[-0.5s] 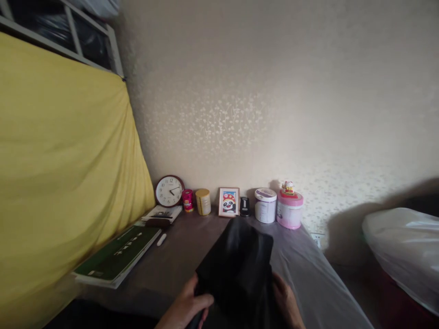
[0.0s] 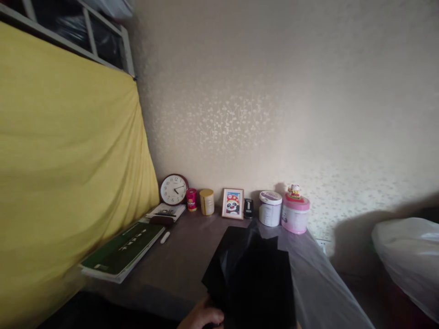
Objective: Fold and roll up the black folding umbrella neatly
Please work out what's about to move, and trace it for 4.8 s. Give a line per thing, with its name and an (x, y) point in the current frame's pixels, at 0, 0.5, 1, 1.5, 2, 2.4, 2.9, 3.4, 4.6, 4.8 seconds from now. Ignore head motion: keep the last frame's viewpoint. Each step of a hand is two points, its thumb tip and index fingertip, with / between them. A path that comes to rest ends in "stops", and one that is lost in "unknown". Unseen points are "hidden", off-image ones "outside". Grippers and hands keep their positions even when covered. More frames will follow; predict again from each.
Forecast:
black folding umbrella: (240, 271) (242, 269) (247, 277) (256, 285) (255, 287) (256, 290) (258, 292) (256, 288) (258, 289) (255, 286)

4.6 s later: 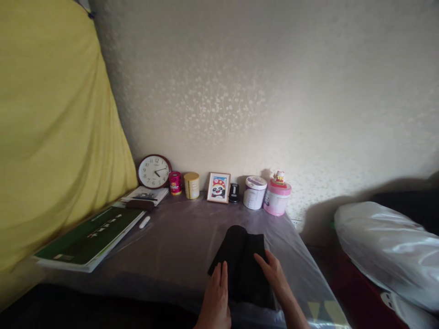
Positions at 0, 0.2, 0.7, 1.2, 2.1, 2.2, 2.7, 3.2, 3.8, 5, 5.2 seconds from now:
left hand: (218, 310)/(224, 265) (218, 309)/(224, 265) (217, 303)/(217, 272) (220, 301)/(228, 269) (219, 301)/(225, 268) (218, 301)/(225, 267) (218, 299)/(223, 262) (221, 298)/(223, 262) (221, 295)/(222, 262) stops

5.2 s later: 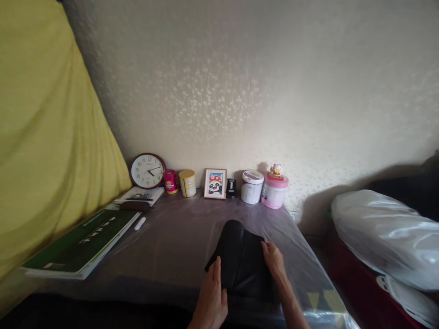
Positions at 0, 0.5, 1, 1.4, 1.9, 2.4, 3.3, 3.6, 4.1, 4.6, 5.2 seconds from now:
black folding umbrella: (237, 260) (237, 259) (230, 260) (229, 261) (231, 256) (230, 258) (233, 256) (235, 258) (232, 257) (227, 258) (228, 260)
left hand: (218, 290)/(218, 259) (217, 292)/(218, 259) (219, 291)/(221, 261) (216, 287)/(216, 268) (218, 305)/(223, 259) (216, 301)/(221, 257) (215, 297)/(216, 254) (216, 300)/(217, 256) (215, 299)/(217, 256) (216, 300)/(221, 260) (212, 296)/(216, 268)
right hand: (262, 242)/(261, 249) (250, 222)/(248, 232) (229, 222)/(227, 222) (222, 230)/(220, 231) (220, 245)/(214, 248) (226, 225)/(222, 225) (255, 232)/(254, 236) (259, 237)/(258, 243) (249, 222)/(248, 231) (228, 221)/(228, 221) (216, 235)/(213, 235)

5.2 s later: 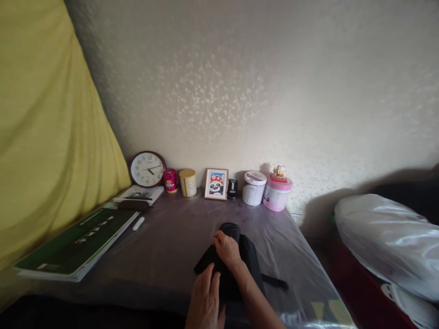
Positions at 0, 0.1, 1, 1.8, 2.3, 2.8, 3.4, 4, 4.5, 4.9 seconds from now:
black folding umbrella: (228, 265) (229, 264) (229, 262) (225, 259) (229, 260) (237, 265) (237, 267) (232, 268) stops
left hand: (212, 303)/(217, 273) (213, 307)/(224, 270) (209, 307)/(218, 261) (195, 278)/(198, 267) (210, 291)/(213, 260) (212, 302)/(213, 257) (212, 305)/(213, 261) (213, 307)/(215, 266) (217, 305)/(218, 269) (209, 305)/(221, 268)
right hand: (217, 238)/(213, 238) (216, 240)/(212, 240) (239, 236)/(236, 229) unknown

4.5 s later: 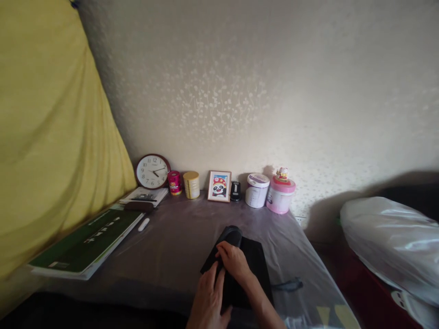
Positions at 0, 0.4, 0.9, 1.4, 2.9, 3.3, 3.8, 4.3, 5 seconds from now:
left hand: (220, 306)/(222, 271) (213, 307)/(224, 270) (211, 296)/(223, 270) (213, 308)/(224, 268) (212, 308)/(214, 279) (223, 299)/(224, 267) (218, 306)/(223, 267) (213, 308)/(221, 267) (215, 310)/(219, 266)
right hand: (221, 247)/(215, 249) (221, 250)/(216, 255) (225, 228)/(223, 235) unknown

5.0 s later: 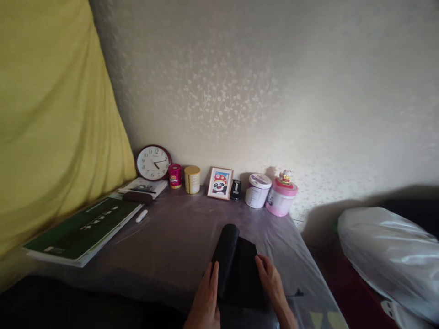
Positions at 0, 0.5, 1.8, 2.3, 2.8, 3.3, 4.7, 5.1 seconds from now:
black folding umbrella: (234, 268) (232, 266) (229, 266) (228, 265) (227, 267) (231, 267) (225, 265) (225, 265)
left hand: (208, 307)/(216, 264) (208, 309)/(216, 264) (216, 295)/(220, 270) (212, 299)/(221, 273) (214, 300)/(217, 265) (213, 299)/(218, 263) (206, 301)/(211, 270) (212, 301)/(223, 272)
right hand: (258, 257)/(256, 257) (251, 254)/(250, 252) (212, 252)/(208, 254) (218, 252)/(212, 252) (225, 229)/(220, 229) (255, 247)/(253, 246) (218, 245)/(216, 244) (215, 246)/(212, 248)

